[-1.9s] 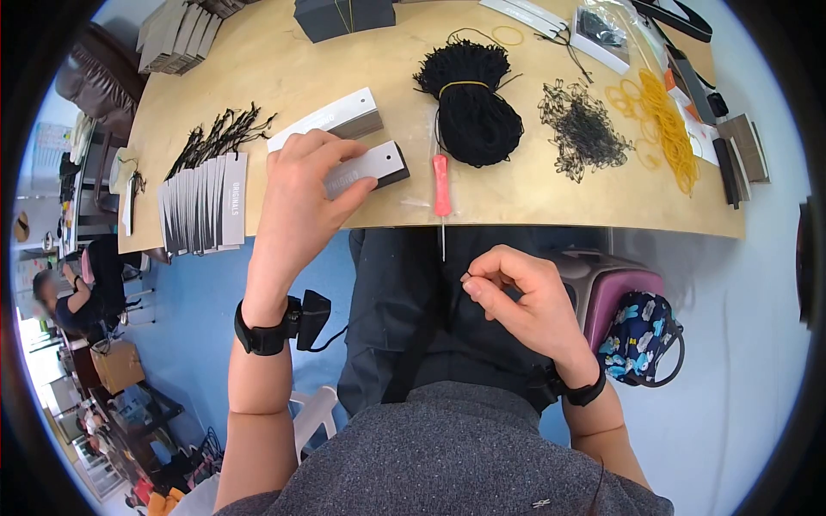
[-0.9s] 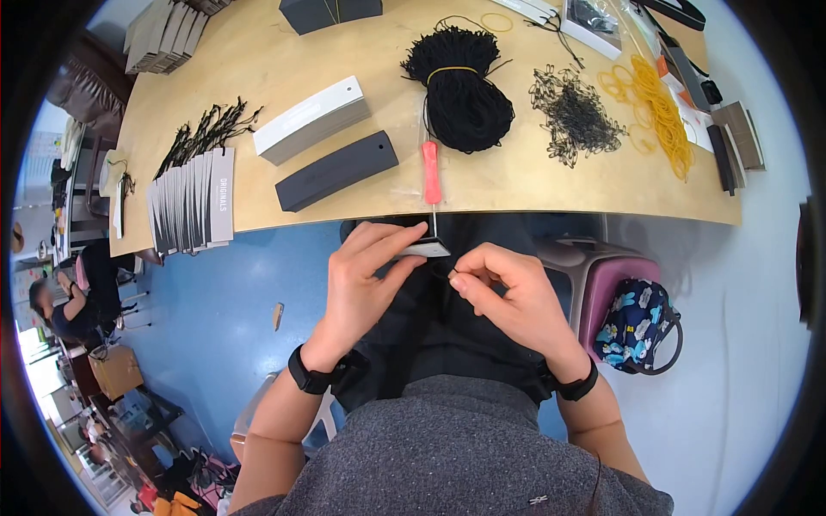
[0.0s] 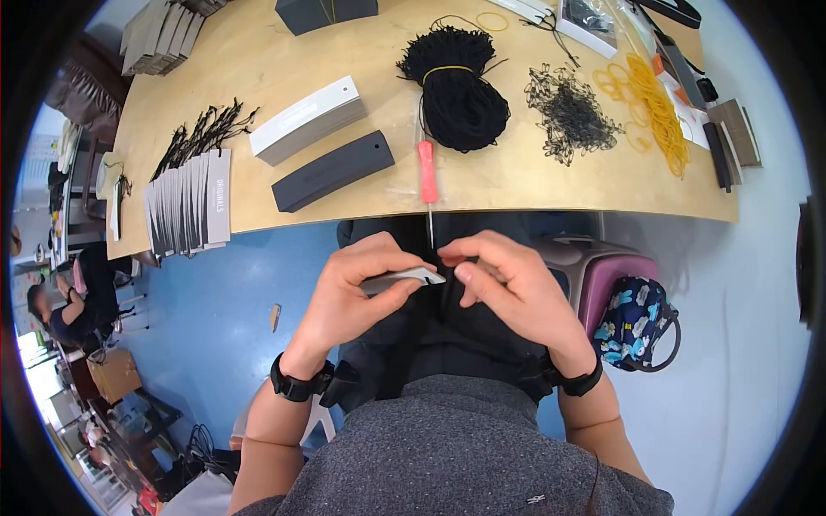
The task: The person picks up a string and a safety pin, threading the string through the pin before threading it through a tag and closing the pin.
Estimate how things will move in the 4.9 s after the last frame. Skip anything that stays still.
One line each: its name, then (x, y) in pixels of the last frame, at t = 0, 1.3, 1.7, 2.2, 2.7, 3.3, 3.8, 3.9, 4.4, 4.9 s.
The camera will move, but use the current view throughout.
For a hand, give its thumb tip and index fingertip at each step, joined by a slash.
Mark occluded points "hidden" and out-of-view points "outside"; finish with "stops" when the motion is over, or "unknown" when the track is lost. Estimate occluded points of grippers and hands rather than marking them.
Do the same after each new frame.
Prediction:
white paper tag: (403, 277) (417, 285) (410, 292) (405, 296) (388, 299) (192, 166) (222, 193) stops
black string with pin: (443, 264) (437, 289) (429, 297) (436, 304) (472, 264) (178, 101) (252, 116) stops
left hand: (411, 286)/(425, 268) (427, 299)/(441, 279) (417, 308)/(428, 295) (417, 304)/(426, 292) (400, 302)/(415, 272) (187, 158)/(178, 120) (259, 194)/(260, 163) (316, 211)/(330, 189) (437, 219)/(457, 201) (446, 199)/(463, 183)
right hand: (458, 272)/(449, 262) (505, 241)/(483, 230) (463, 256)/(466, 300) (441, 322)/(442, 305) (524, 251)/(522, 258) (455, 286)/(428, 268) (485, 145)/(485, 127) (485, 140)/(485, 124) (489, 146)/(493, 135) (487, 161)/(495, 154)

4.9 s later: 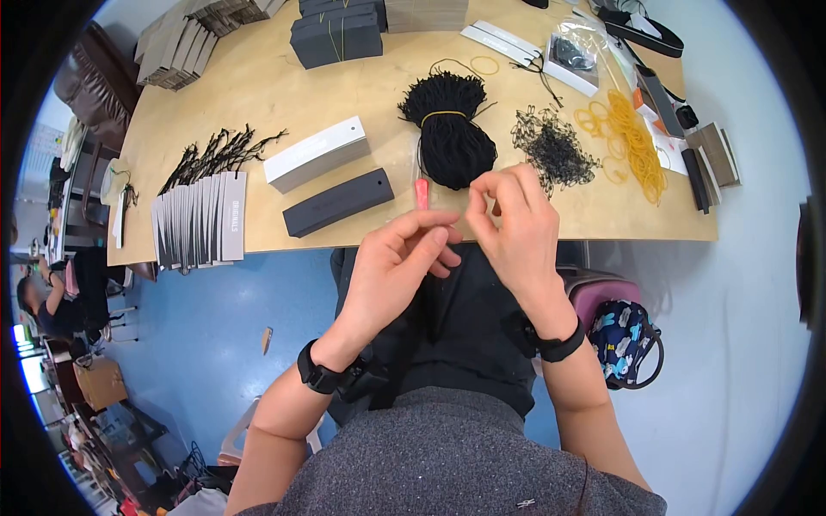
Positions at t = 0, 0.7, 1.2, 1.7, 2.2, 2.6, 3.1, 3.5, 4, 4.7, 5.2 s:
black string loop: (467, 206) (442, 260) (447, 263) (454, 272) (445, 263) (445, 258) (447, 253) (447, 257) (447, 264) (445, 271) (443, 275)
black safety pin: hidden hidden hidden hidden hidden (552, 193) (476, 242) (457, 257) (452, 264) (446, 273) (446, 278)
left hand: (440, 231)/(454, 217) (434, 238)/(452, 246) (434, 261)/(450, 263) (447, 279)/(451, 273) (443, 269)/(443, 262) (438, 261)/(440, 256) (437, 254)/(441, 251) (435, 258)/(442, 254) (437, 265)/(443, 259) (439, 275)/(439, 269) (435, 276)/(439, 272)
right hand: (475, 198)/(482, 193) (447, 302)/(453, 288) (464, 294)/(467, 285) (464, 278)/(472, 267) (540, 220)/(545, 218) (555, 199)/(559, 200) (486, 240)/(482, 237) (469, 249)/(474, 246) (456, 266)/(463, 256) (465, 258)/(462, 256) (459, 283)/(463, 262)

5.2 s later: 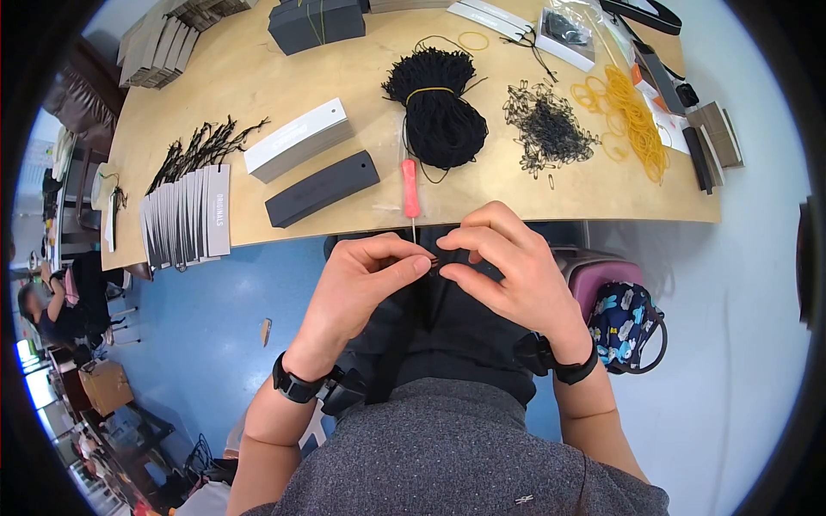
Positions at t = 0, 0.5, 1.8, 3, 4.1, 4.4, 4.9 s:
black string loop: (434, 261) (435, 266) (430, 270) (420, 260) (444, 224) (424, 242) (459, 230)
black safety pin: (436, 264) (439, 265) (430, 266) (421, 258) (464, 214) stops
left hand: (424, 262)/(429, 258) (426, 267)/(430, 262) (416, 268)/(419, 256) (409, 262)/(409, 257) (390, 247)/(393, 241) (405, 241)/(407, 233) (308, 128)/(299, 101)
right hand: (451, 269)/(454, 246) (451, 266)/(456, 256) (437, 277)/(446, 265) (437, 270)/(440, 255) (498, 219)/(505, 203) (433, 252)/(434, 232) (452, 260)/(457, 254)

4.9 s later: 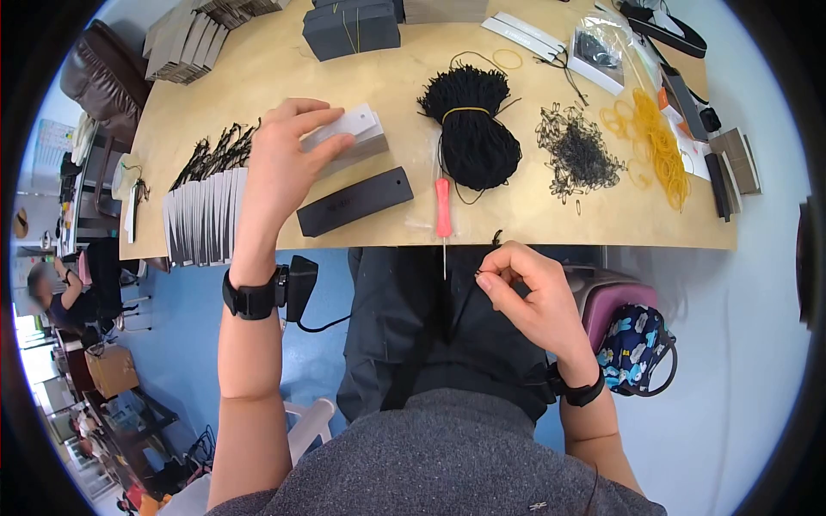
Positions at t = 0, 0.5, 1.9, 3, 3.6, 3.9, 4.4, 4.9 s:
black string loop: (489, 253) (486, 263) (447, 279) (419, 302) (442, 294) (454, 295) stops
white paper tag: (333, 130) (366, 190) (428, 269) (417, 306) (433, 289) (428, 278) (433, 280) (432, 293)
black paper tag: (354, 199) (378, 200) hidden hidden hidden hidden hidden hidden
left hand: (344, 140)/(336, 112) (370, 201)/(365, 173) (440, 279)/(444, 267) (418, 311)/(429, 297) (414, 295)/(440, 272) (413, 285)/(430, 261) (419, 290)/(432, 264) (434, 301)/(446, 277)
right hand: (481, 281)/(486, 276) (480, 293)/(484, 288) (465, 296)/(470, 290) (501, 293)/(489, 320) (451, 287)/(432, 315) (453, 291)/(436, 324) (449, 289)/(442, 294) (472, 287)/(472, 280)

